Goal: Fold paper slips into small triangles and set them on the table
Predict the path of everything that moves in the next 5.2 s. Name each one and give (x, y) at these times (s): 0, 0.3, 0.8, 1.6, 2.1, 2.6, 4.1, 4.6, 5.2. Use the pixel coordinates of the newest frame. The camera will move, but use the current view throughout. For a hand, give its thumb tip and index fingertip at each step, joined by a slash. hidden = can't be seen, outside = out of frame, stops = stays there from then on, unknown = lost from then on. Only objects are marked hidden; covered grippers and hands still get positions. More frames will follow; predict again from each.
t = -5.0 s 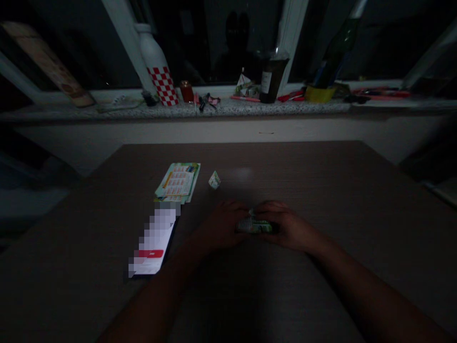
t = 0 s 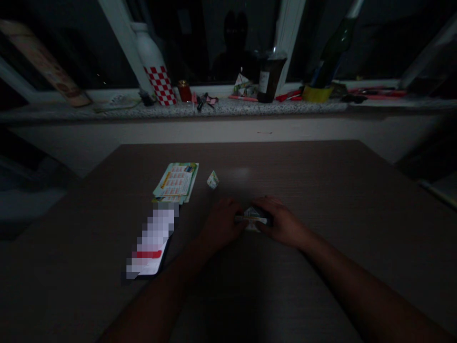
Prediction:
green and white printed paper slip: (253, 219) (253, 220) (255, 213) (256, 211) (256, 211) (254, 211) (250, 211) (258, 213) (257, 213)
left hand: (246, 223)/(243, 217) (247, 223)/(244, 219) (251, 216)/(244, 206) (255, 217)/(245, 208) (255, 217)/(249, 210) (253, 216)/(241, 211) (248, 216)/(239, 209) (257, 223)/(255, 212) (256, 225)/(256, 213)
right hand: (259, 223)/(249, 206) (259, 222)/(249, 209) (255, 219)/(256, 199) (256, 216)/(258, 198) (258, 218)/(258, 198) (263, 216)/(264, 200) (265, 217)/(268, 204) (258, 223)/(259, 207) (258, 223)/(262, 211)

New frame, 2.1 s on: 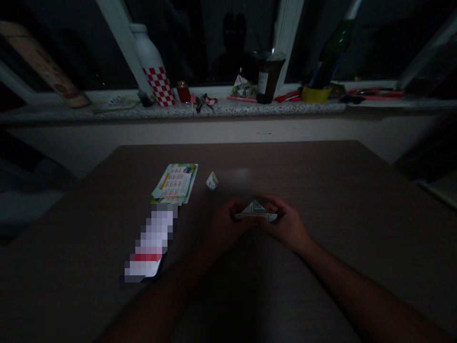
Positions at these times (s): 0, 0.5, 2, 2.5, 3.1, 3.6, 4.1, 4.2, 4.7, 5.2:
green and white printed paper slip: (255, 212) (253, 212) (249, 212) (257, 214) (256, 214) (264, 214) stops
left hand: (254, 218)/(248, 211) (252, 217)/(240, 212) (247, 218)/(238, 210) (256, 224)/(254, 213) (255, 226)/(255, 214) (244, 221)/(245, 209) (248, 215)/(245, 211) (249, 214)/(244, 211) (249, 214)/(247, 211) (252, 214)/(252, 216)
right hand: (257, 219)/(257, 199) (262, 217)/(263, 201) (264, 218)/(267, 205) (257, 224)/(258, 208) (257, 225)/(261, 212) (265, 222)/(274, 212) (265, 219)/(271, 208) (263, 220)/(268, 208) (261, 215)/(267, 204) (261, 216)/(266, 204)

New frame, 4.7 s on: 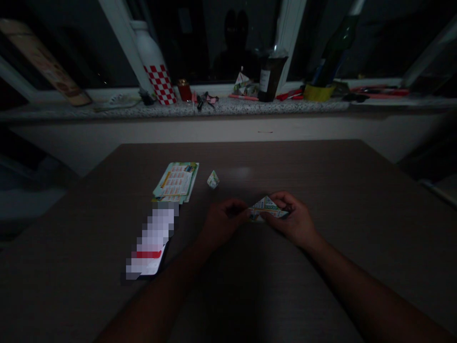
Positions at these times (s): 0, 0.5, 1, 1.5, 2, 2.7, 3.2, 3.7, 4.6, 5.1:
green and white printed paper slip: (267, 210) (267, 210) (268, 210) (266, 210) (265, 212) (263, 213) (260, 212) stops
left hand: (250, 213)/(248, 210) (253, 213)/(253, 215) (253, 210)/(256, 214) (255, 210)/(253, 215) (252, 211)/(247, 226) (253, 213)/(243, 230) (248, 208)/(244, 226) (249, 209)/(245, 226) (240, 202)/(242, 221) (241, 208)/(242, 213)

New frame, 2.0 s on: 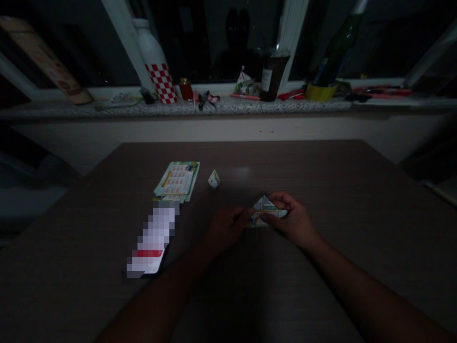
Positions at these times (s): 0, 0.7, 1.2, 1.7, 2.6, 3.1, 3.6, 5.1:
left hand: (253, 210)/(248, 226) (254, 213)/(244, 230) (249, 207)/(245, 226) (250, 209)/(246, 226) (241, 201)/(243, 221) (243, 208)/(243, 213) (243, 211)/(243, 213) (253, 225)/(254, 228)
right hand: (262, 215)/(268, 204) (262, 219)/(266, 204) (262, 216)/(266, 202) (262, 216)/(268, 202) (262, 216)/(267, 202) (263, 214)/(269, 200) (262, 215)/(267, 201) (263, 227)/(257, 229)

